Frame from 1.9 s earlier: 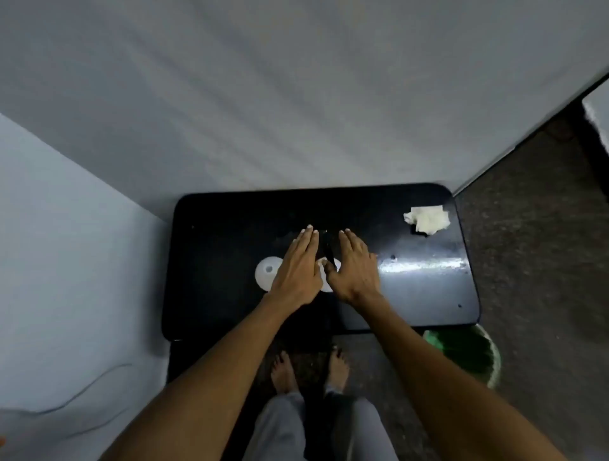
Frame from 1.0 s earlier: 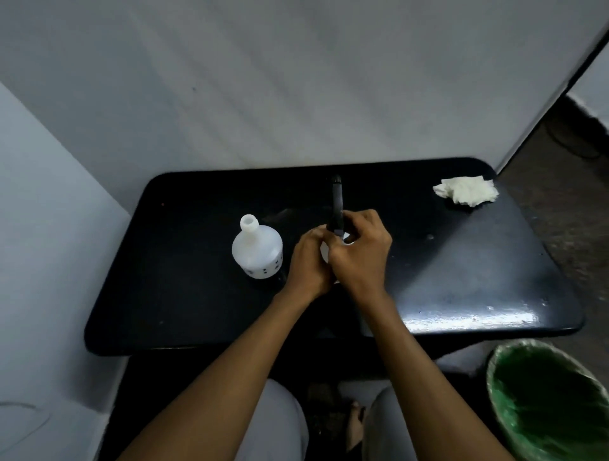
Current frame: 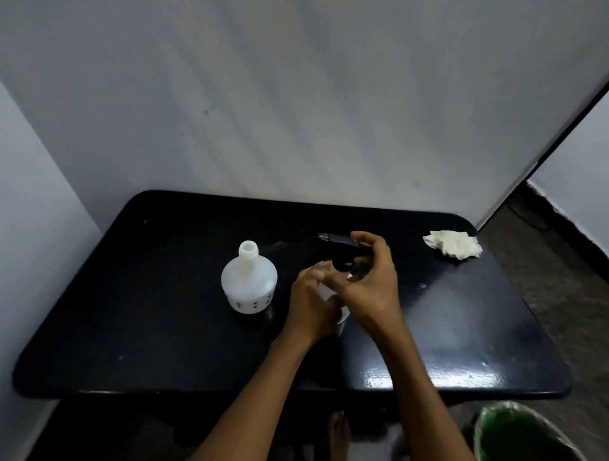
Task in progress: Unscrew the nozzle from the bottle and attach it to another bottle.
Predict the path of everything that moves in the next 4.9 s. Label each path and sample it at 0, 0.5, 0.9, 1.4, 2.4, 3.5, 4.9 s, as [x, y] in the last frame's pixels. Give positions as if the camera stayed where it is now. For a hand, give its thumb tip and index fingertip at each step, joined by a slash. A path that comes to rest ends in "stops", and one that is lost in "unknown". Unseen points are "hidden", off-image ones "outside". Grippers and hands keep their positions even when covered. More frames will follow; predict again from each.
black trigger spray nozzle: [344, 245] [350, 248] [348, 247] [371, 239] [452, 204] [305, 222] [279, 245]
white plastic bottle with dark dots: [249, 280] [249, 280] [249, 280] [249, 280] [249, 280] [264, 285] [272, 297]
white plastic bottle with printed label: [334, 295] [341, 290] [345, 291] [347, 283] [341, 280] stops
left hand: [345, 295]/[348, 273] [352, 285]/[352, 266] [353, 285]/[360, 264] [353, 289]/[345, 260] [306, 284]/[311, 269] [265, 272]/[257, 251] [262, 291]/[267, 241]
right hand: [325, 271]/[351, 235] [338, 263]/[366, 229] [339, 262]/[354, 240] [359, 254]/[364, 234] [423, 206]/[434, 188] [292, 238]/[302, 216] [268, 257]/[291, 259]

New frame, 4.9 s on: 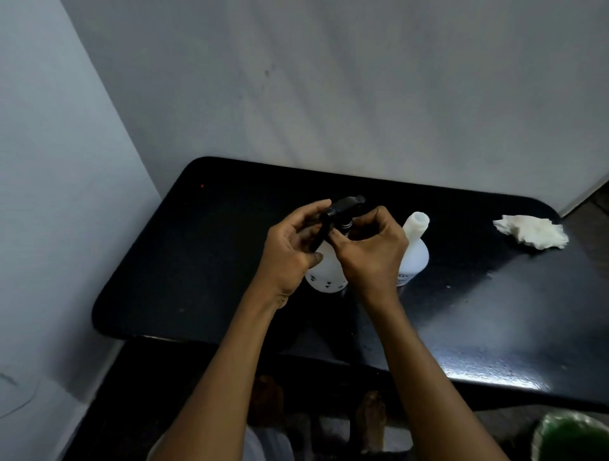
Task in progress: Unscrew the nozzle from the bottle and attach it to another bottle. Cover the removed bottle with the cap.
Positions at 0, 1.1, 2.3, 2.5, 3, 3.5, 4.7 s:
black trigger spray nozzle: [341, 213] [337, 208] [349, 209] [348, 208] [352, 207] stops
white plastic bottle with dark dots: [326, 268] [335, 267] [338, 269] [337, 269] [340, 268] [341, 268] [346, 263]
left hand: [319, 260]/[327, 208] [339, 224]/[334, 216] [341, 256]/[328, 220] [340, 256]/[327, 221] [346, 256]/[328, 218] [341, 253]/[323, 214] [357, 282]/[341, 236]
right hand: [328, 225]/[352, 229] [345, 240]/[351, 206] [334, 231]/[343, 227] [325, 229]/[345, 226] [335, 228]/[345, 215] [336, 226]/[339, 215] [420, 233]/[412, 227]

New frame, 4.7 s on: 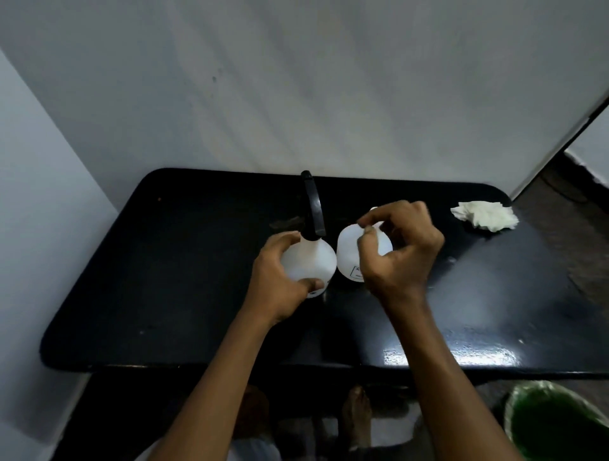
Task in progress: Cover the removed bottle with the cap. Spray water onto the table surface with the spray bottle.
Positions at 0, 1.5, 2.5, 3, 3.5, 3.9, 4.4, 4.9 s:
black trigger spray nozzle: [313, 207] [513, 230] [452, 250] [406, 312] [419, 326] [439, 317] [446, 315] [476, 301]
white plastic bottle with dark dots: [309, 264] [477, 287] [439, 357] [427, 431] [440, 447] [453, 437] [459, 438] [458, 394]
white plastic bottle with printed label: [363, 252] [538, 268] [547, 269] stops
left hand: [321, 282]/[302, 238] [497, 316]/[469, 257] [426, 379]/[421, 315] [341, 326]/[347, 302] [342, 324]/[347, 300] [345, 325]/[349, 300] [347, 324]/[350, 301] [401, 376]/[418, 319]
right hand: [371, 228]/[364, 223] [550, 257]/outside [413, 269]/[408, 252] [377, 307]/[381, 332] [397, 292]/[392, 346] [419, 285]/[406, 328] [424, 279]/[412, 327] [464, 265]/[429, 294]

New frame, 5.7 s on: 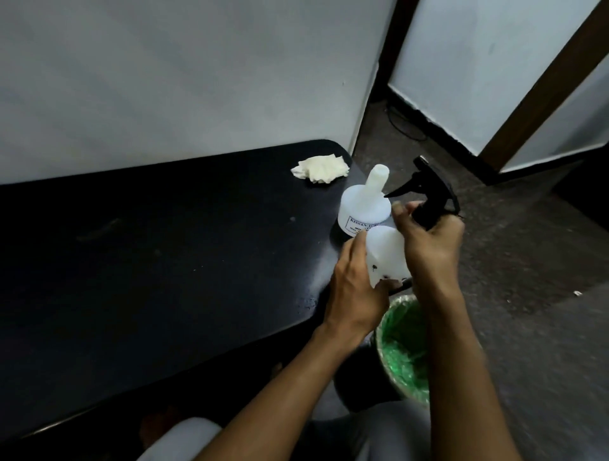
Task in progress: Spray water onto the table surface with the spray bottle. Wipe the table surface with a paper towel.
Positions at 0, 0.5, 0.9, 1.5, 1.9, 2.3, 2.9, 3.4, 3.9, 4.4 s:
black trigger spray nozzle: [432, 190] [419, 192] stops
white plastic bottle with dark dots: [389, 253] [386, 249] [412, 244] stops
white paper towel sheet: hidden hidden hidden [318, 164] [307, 162] [276, 158] [235, 228] [237, 249] [123, 298] [180, 213]
left hand: [392, 280]/[367, 231] [364, 278]/[358, 225] [303, 251]/[292, 208] [281, 249]/[278, 218] [285, 249]/[281, 220] [261, 233]/[261, 214] [191, 251]/[195, 234] [75, 272]/[88, 254] [66, 266]/[73, 250] [91, 256]/[87, 241]
right hand: [393, 204]/[398, 214] [385, 222]/[408, 212] [355, 256]/[355, 237] [300, 177]/[310, 171] [324, 161]/[324, 158] [307, 142]/[300, 147] [238, 250]/[249, 246] [218, 259]/[251, 230] [100, 319]/[137, 274] [154, 220]/[191, 194]

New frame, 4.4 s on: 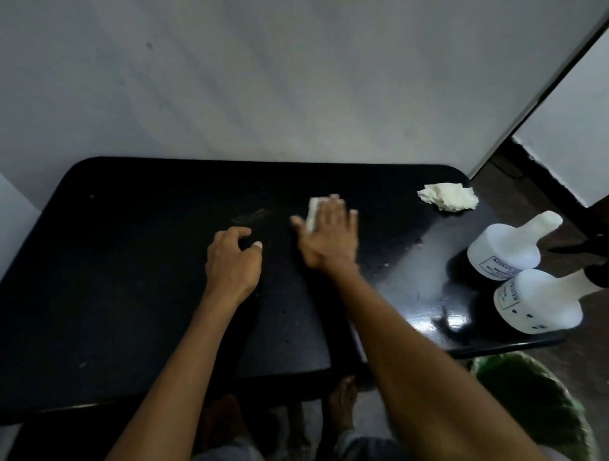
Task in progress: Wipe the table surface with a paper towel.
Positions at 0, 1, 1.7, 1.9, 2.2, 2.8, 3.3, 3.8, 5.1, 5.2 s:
white paper towel sheet: [320, 215] [276, 262] [322, 286] [326, 297] [330, 303] [312, 302] [339, 267] [386, 266] [379, 242] [363, 215]
left hand: [255, 241]/[248, 226] [261, 237]/[255, 228] [261, 238]/[255, 230] [263, 239]/[256, 229] [262, 239]/[257, 231] [259, 237]/[257, 232] [254, 235]/[252, 229] [248, 231]/[253, 229] [223, 220]/[229, 215] [218, 220]/[224, 213]
right hand: [298, 217]/[327, 198] [270, 274]/[279, 241] [342, 288]/[333, 291] [372, 276]/[362, 260] [267, 310]/[290, 268] [245, 311]/[273, 269] [284, 256]/[314, 231] [333, 243]/[360, 225] [334, 226]/[360, 208] [317, 197]/[345, 185]

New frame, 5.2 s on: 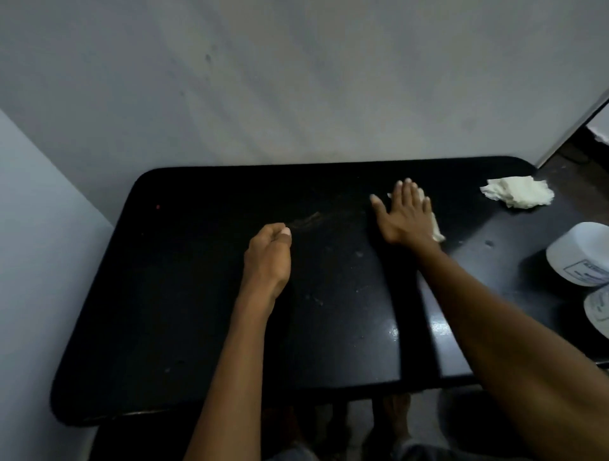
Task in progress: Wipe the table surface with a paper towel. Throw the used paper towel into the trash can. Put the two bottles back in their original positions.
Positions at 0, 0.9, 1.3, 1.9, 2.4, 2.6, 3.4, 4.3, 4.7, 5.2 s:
white plastic bottle with dark dots: [599, 310] [599, 310] [599, 310] [599, 310] [599, 310] [599, 310] [599, 310] [599, 310] outside [587, 290]
white paper towel sheet: [425, 217] [327, 243] [339, 325] [463, 306] [584, 319] outside outside hidden hidden hidden
left hand: [283, 228]/[285, 220] [255, 247]/[265, 243] [285, 268]/[293, 265] [456, 310]/[462, 286] [582, 326]/[594, 322] outside outside outside outside [608, 336]/[593, 299]
right hand: [375, 199]/[402, 185] [274, 253]/[291, 220] [341, 344]/[314, 308] [461, 315]/[465, 303] [573, 324]/[570, 310] outside outside outside outside [594, 304]/outside

